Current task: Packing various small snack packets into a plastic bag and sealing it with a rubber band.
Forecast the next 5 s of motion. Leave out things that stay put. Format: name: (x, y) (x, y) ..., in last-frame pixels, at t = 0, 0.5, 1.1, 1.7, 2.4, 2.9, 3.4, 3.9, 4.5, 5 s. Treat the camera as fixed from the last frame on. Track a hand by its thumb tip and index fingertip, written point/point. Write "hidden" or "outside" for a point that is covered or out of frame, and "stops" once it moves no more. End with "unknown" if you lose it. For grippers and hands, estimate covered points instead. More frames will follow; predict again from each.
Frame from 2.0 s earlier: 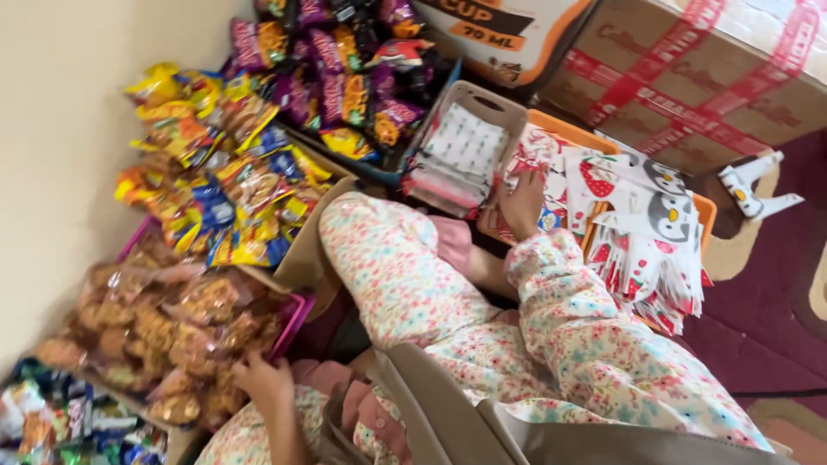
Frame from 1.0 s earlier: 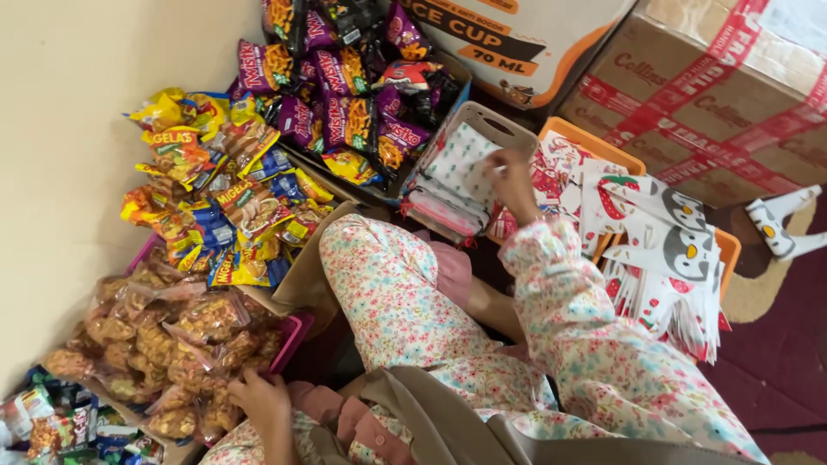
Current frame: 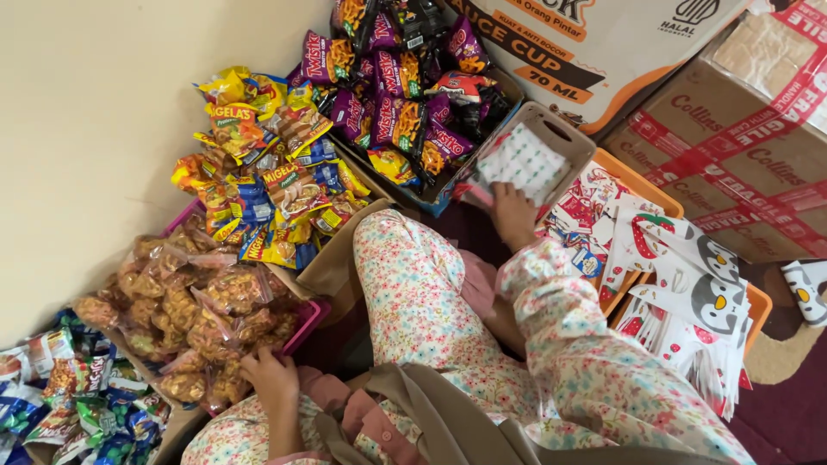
white patterned drawstring bag: (522, 160) (522, 160) (522, 160) (516, 162) (194, 288) (233, 328) (313, 207) (332, 162) (352, 147) (355, 146)
purple Twistko snack packet: (397, 124) (397, 124) (397, 124) (397, 124) (397, 124) (397, 124) (397, 124) (407, 115) (428, 75) (396, 122)
left hand: (282, 355)/(275, 353) (283, 358)/(274, 353) (282, 355)/(276, 349) (281, 357)/(276, 348) (310, 248)/(298, 252) (297, 271)/(286, 271) (334, 201)/(325, 162) (352, 189)/(345, 141) (364, 163)/(361, 138) (381, 156)/(367, 129)
right hand: (491, 204)/(494, 186) (493, 183)/(489, 182) (497, 187)/(499, 183) (510, 180)/(504, 178) (311, 268)/(304, 259) (329, 236)/(317, 239) (389, 128)/(392, 124) (408, 118)/(400, 99) (437, 79)/(463, 73) (416, 134)/(430, 106)

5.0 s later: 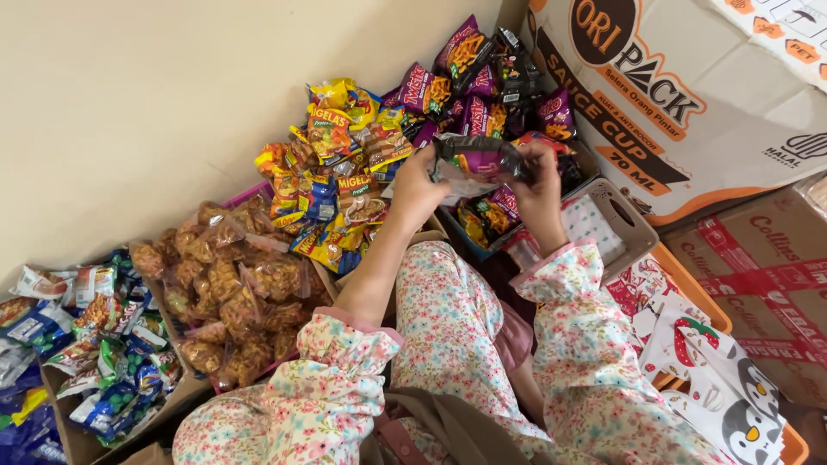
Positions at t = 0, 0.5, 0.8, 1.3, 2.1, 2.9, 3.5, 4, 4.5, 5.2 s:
white patterned drawstring bag: (463, 174) (380, 157) (334, 177) (290, 173) (283, 184) (225, 249) (153, 281) (67, 347) outside (4, 424)
purple Twistko snack packet: (479, 159) (428, 170) (379, 174) (288, 182) (282, 196) hidden hidden hidden hidden hidden
yellow Migelas packet: (359, 199) (359, 199) (359, 199) (359, 199) (341, 130) hidden hidden (60, 359) outside (14, 427)
left hand: (456, 185)/(449, 157) (415, 187)/(429, 138) (379, 190)/(400, 145) (272, 193)/(247, 147) (279, 211)/(249, 163) (275, 268)/(259, 207) (169, 294)/(111, 250) (80, 366)/(7, 338) (2, 433)/outside (23, 434)/outside
right hand: (495, 175)/(517, 153) (437, 198)/(441, 158) (400, 172)/(397, 169) (333, 118)/(343, 124) (337, 131)/(364, 107) (283, 258)/(266, 231) (171, 266)/(155, 258) (123, 316)/(113, 326) (164, 338)/(155, 334) (45, 303)/(52, 257)

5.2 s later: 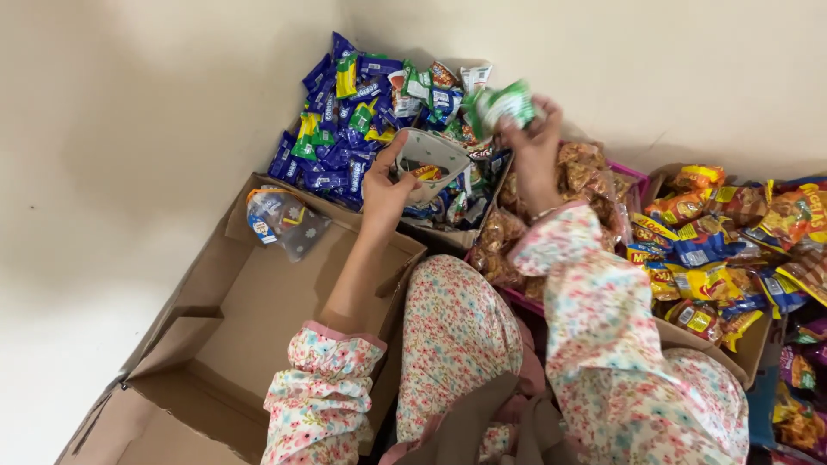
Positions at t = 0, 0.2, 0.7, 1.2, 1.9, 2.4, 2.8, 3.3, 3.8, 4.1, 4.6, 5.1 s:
white patterned drawstring bag: (430, 167) (438, 175) (451, 181) (462, 179) (430, 172) (409, 171) (402, 173) (374, 170) (373, 160) (377, 160) (386, 166) (482, 208)
green Pilus snack packet: (500, 107) (467, 138) (453, 175) (468, 165) (429, 165) (411, 168) (406, 171) (373, 169) (379, 157) (375, 177) (394, 180) (491, 221)
blue Goriorio cookie packet: hidden hidden hidden hidden hidden hidden hidden hidden (319, 132) (377, 158) (385, 165) (484, 199)
left hand: (410, 176)/(404, 129) (427, 178)/(426, 127) (442, 193)/(452, 143) (447, 204)/(460, 142) (374, 164)/(375, 155) (376, 200)/(373, 192) (392, 190)/(388, 185) (368, 179)/(361, 186) (291, 124)/(285, 115) (346, 148)/(346, 139) (366, 162)/(371, 155) (464, 198)/(463, 169)
right hand: (504, 119)/(538, 97) (474, 154)/(482, 118) (480, 167)/(467, 160) (460, 158)/(487, 156) (465, 165)/(439, 146) (443, 170)/(418, 144) (439, 170)/(410, 149) (409, 160)/(382, 142) (407, 158)/(380, 130) (393, 180)/(382, 134) (397, 162)/(402, 154) (499, 183)/(509, 189)

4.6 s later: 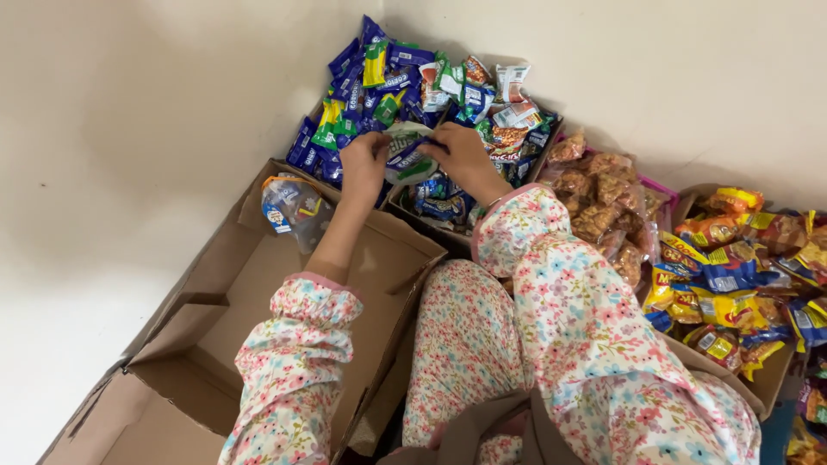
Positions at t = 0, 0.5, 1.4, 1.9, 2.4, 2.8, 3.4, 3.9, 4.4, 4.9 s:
white patterned drawstring bag: (407, 154) (504, 205) (785, 454) outside outside outside outside outside outside outside
green Pilus snack packet: (413, 169) (513, 219) outside outside outside hidden hidden hidden hidden hidden
blue Goriorio cookie packet: (406, 152) (508, 197) (790, 447) outside outside outside outside hidden hidden hidden
left hand: (386, 148)/(392, 142) (487, 193)/(489, 163) (790, 429)/(803, 419) (795, 452)/(789, 439) (760, 445)/(770, 436) (704, 438)/(710, 427) (777, 390)/(769, 407) outside outside outside
right hand: (419, 150)/(425, 143) (526, 181)/(534, 188) (789, 447)/(820, 453) outside outside outside outside outside outside outside

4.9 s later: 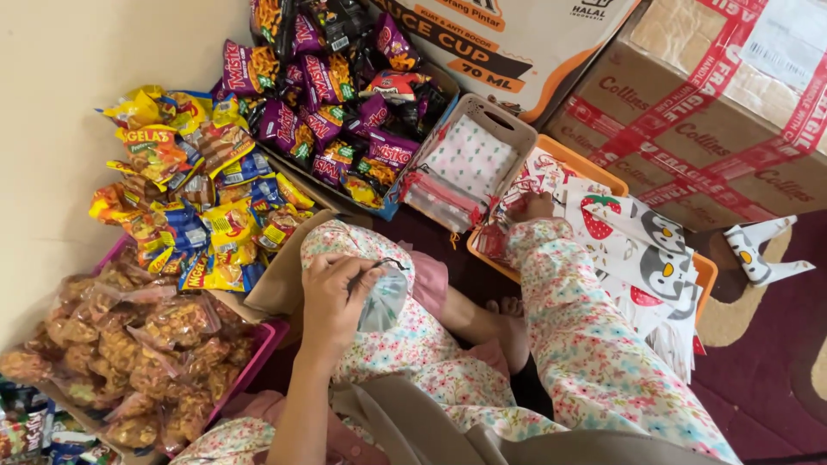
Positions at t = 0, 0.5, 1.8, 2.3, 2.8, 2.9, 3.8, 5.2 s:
white patterned drawstring bag: (384, 298) (381, 293) (325, 317) (301, 321) (309, 304) (302, 295) (326, 328) (266, 323)
small paper gift tag: hidden hidden (337, 274) (303, 283) (309, 304) (311, 309) (322, 344) (276, 349)
left hand: (376, 269)/(378, 273) (372, 263)/(375, 266) (319, 276)/(324, 276) (317, 300)/(293, 286) (314, 296)/(276, 283) (305, 300)/(289, 295) (297, 284)/(307, 289) (257, 305)/(235, 298)
right hand: (511, 212)/(523, 196) (522, 219)/(527, 212) (334, 268)/(316, 246) (313, 283)/(306, 275) (304, 250)/(299, 247) (307, 237)/(305, 235) (314, 294)/(306, 271) (266, 241)/(273, 242)

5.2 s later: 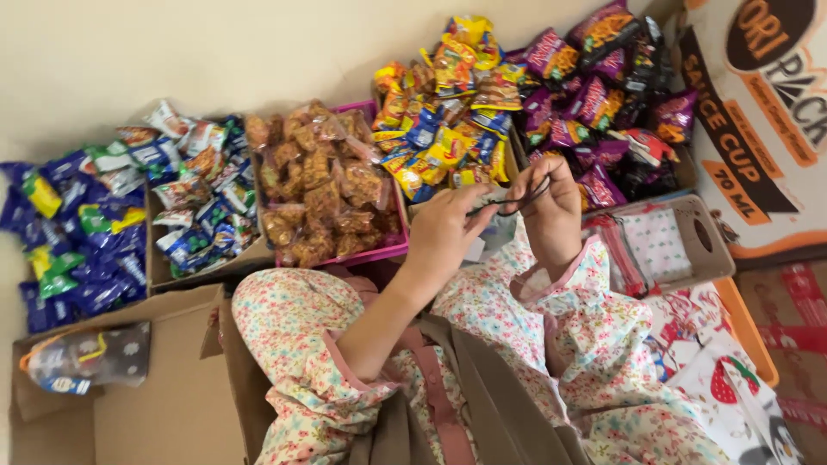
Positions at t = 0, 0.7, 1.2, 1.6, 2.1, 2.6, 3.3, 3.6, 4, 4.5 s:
white patterned drawstring bag: (491, 226) (285, 286) (38, 417) (90, 417) (95, 418) (80, 412) (143, 402) hidden hidden hidden
small paper gift tag: (474, 249) (341, 267) (49, 350) (84, 378) (91, 381) (88, 378) hidden hidden hidden hidden
left hand: (500, 209)/(489, 193) (284, 243)/(276, 241) (1, 396)/outside (53, 417)/(49, 421) (59, 419)/(48, 431) (121, 405)/(88, 406) (228, 260)/(193, 248) (349, 248)/(340, 228) (353, 246)/(356, 231) (351, 243)/(355, 238)
right hand: (538, 174)/(537, 179) (359, 138)/(350, 146) (393, 181)/(386, 173) (436, 183)/(434, 175) (442, 177)/(442, 170) (419, 204)/(416, 197) (471, 193)/(473, 185) (588, 233)/(592, 227) (683, 340)/(700, 332) (710, 396)/(714, 395)

